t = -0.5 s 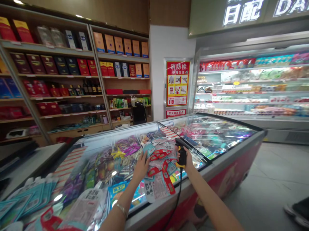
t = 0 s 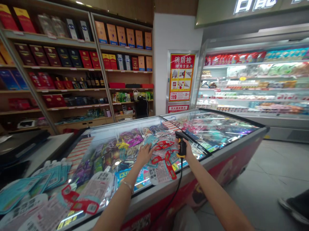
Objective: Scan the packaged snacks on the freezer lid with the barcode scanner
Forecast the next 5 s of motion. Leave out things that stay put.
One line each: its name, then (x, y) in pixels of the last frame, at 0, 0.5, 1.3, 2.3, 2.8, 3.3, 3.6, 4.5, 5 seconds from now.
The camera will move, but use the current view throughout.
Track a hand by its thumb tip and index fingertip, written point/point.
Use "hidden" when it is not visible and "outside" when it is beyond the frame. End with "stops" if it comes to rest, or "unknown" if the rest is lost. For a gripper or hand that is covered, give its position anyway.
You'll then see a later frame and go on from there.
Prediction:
black and yellow barcode scanner: (182, 144) (157, 131) (111, 169) (113, 168) (115, 161) (160, 145) (181, 146) (184, 150) (171, 146)
teal spouted snack pouch: (14, 194) (14, 194) (23, 192) (76, 160) (75, 160) (126, 144) (148, 144) (150, 143) (136, 154)
left hand: (153, 149)/(153, 145) (89, 131)/(90, 127) (30, 185)/outside (69, 154)/(61, 147) (65, 156)/(69, 153) (118, 140)/(119, 136) (141, 141)/(141, 138) (151, 148)/(147, 142) (115, 152)/(113, 150)
right hand: (182, 139)/(178, 140) (155, 125)/(149, 125) (108, 160)/(103, 167) (105, 161)/(105, 165) (111, 152)/(108, 159) (159, 138)/(155, 140) (178, 140)/(177, 142) (179, 144)/(179, 145) (167, 141)/(165, 142)

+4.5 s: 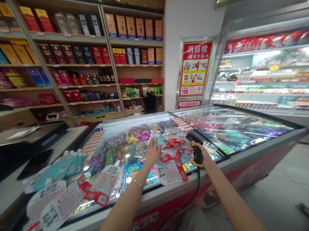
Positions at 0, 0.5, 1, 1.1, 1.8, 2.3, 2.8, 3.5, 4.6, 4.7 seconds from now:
black and yellow barcode scanner: (196, 149) (183, 145) (127, 154) (125, 155) (125, 158) (126, 158) (151, 145) (186, 150) (123, 154) (120, 160)
teal spouted snack pouch: (159, 139) (145, 150) (145, 150) (145, 150) (145, 150) (145, 150) (145, 150) hidden hidden hidden
red and white spouted snack pouch: (105, 184) (105, 184) (102, 182) (99, 163) (90, 152) (90, 154) (107, 153) (151, 147) (146, 151) (146, 151)
left hand: (160, 144)/(156, 138) (124, 147)/(122, 144) (112, 170)/(110, 165) (105, 151)/(105, 148) (83, 144)/(84, 148) (84, 145)/(84, 148) (104, 149)/(107, 145) (151, 151)/(147, 144) (53, 159)/(45, 156) (55, 164)/(39, 168)
right hand: (191, 143)/(191, 144) (178, 139)/(176, 140) (120, 147)/(119, 151) (117, 149)/(116, 151) (115, 156)/(120, 159) (117, 156)/(120, 157) (146, 140)/(146, 141) (183, 144)/(183, 143) (117, 145)/(117, 150) (113, 152)/(111, 158)

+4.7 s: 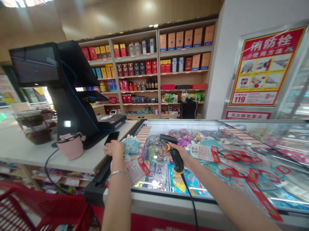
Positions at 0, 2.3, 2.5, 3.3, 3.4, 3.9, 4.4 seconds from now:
black and yellow barcode scanner: (175, 154) (178, 157) (178, 155) (275, 159) (275, 163) (271, 165) (229, 144)
teal spouted snack pouch: (119, 149) (142, 140) (142, 140) (205, 155) (204, 156) (207, 159) (199, 171)
left hand: (123, 142)/(115, 141) (134, 132)/(133, 134) (135, 133)/(133, 134) (196, 150)/(192, 141) (198, 153)/(197, 146) (204, 158)/(199, 147) (152, 129)/(150, 126)
right hand: (169, 143)/(166, 149) (169, 152)/(170, 152) (170, 151)/(169, 150) (271, 147)/(261, 148) (270, 151)/(262, 152) (265, 153)/(259, 154) (225, 133)/(217, 135)

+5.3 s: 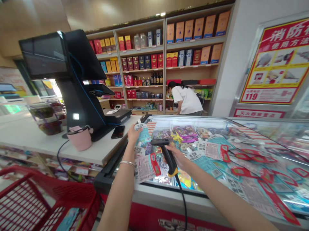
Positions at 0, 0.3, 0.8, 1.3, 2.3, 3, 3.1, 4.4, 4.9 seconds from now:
black and yellow barcode scanner: (168, 156) (169, 155) (169, 155) (182, 147) (293, 175) (293, 173) (281, 160) (174, 157) (173, 158)
teal spouted snack pouch: (142, 133) (140, 131) (141, 132) (141, 131) (204, 155) stops
left hand: (142, 129)/(138, 127) (138, 125)/(133, 124) (139, 126)/(135, 124) (139, 124)/(134, 124) (205, 151)/(204, 145) (202, 145)/(200, 140) (184, 131)/(183, 128) (140, 128)/(136, 127) (143, 124)/(139, 123)
right hand: (165, 146)/(160, 151) (165, 145)/(161, 148) (166, 145)/(162, 147) (180, 137)/(175, 139) (287, 163)/(281, 164) (284, 159)/(281, 159) (272, 148)/(269, 149) (170, 146)/(166, 155) (168, 148)/(166, 152)

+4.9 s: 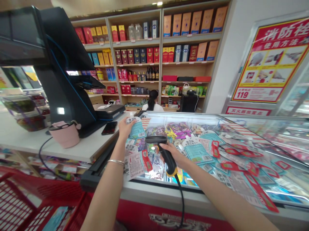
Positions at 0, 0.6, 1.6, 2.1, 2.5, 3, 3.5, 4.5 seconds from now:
black and yellow barcode scanner: (165, 154) (166, 155) (263, 176) (264, 178) (263, 177) (263, 174) (260, 176) (264, 177)
teal spouted snack pouch: (136, 129) (136, 130) (198, 153) (202, 156) stops
left hand: (135, 120)/(131, 119) (136, 121)/(132, 119) (205, 152)/(202, 144) (206, 157)/(203, 148) (205, 157)/(202, 148) (205, 157)/(202, 148) (207, 159)/(202, 148) (186, 146)/(183, 139)
right hand: (160, 144)/(159, 148) (161, 144)/(157, 147) (267, 163)/(252, 163) (262, 164)/(250, 163) (258, 163)/(248, 164) (259, 165)/(248, 164) (256, 164)/(249, 164) (258, 163)/(251, 162)

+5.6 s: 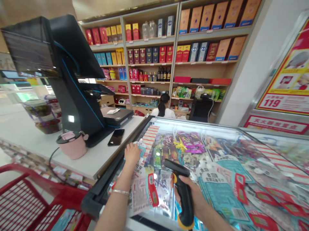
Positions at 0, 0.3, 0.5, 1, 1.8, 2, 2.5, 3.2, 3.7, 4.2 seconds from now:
black and yellow barcode scanner: (182, 191) (183, 192) (183, 192) (180, 192) (177, 191) (178, 191) (179, 189) outside outside outside
teal spouted snack pouch: (138, 152) (138, 151) (137, 151) (144, 155) (145, 147) (145, 147) (146, 147) (212, 168) (229, 183) (231, 185)
left hand: (141, 149)/(136, 146) (140, 148)/(133, 141) (141, 148)/(133, 142) (146, 153)/(140, 148) (142, 138)/(138, 141) (143, 139)/(138, 141) (143, 139)/(139, 141) (201, 152)/(195, 146) (233, 180)/(224, 166) (234, 181)/(225, 166)
right hand: (179, 175)/(172, 178) (179, 174)/(172, 181) (179, 174)/(173, 179) (174, 176)/(170, 180) (174, 184)/(170, 185) (174, 185)/(170, 185) (176, 178)/(171, 176) outside/(306, 209) outside/(308, 219) outside/(302, 215)

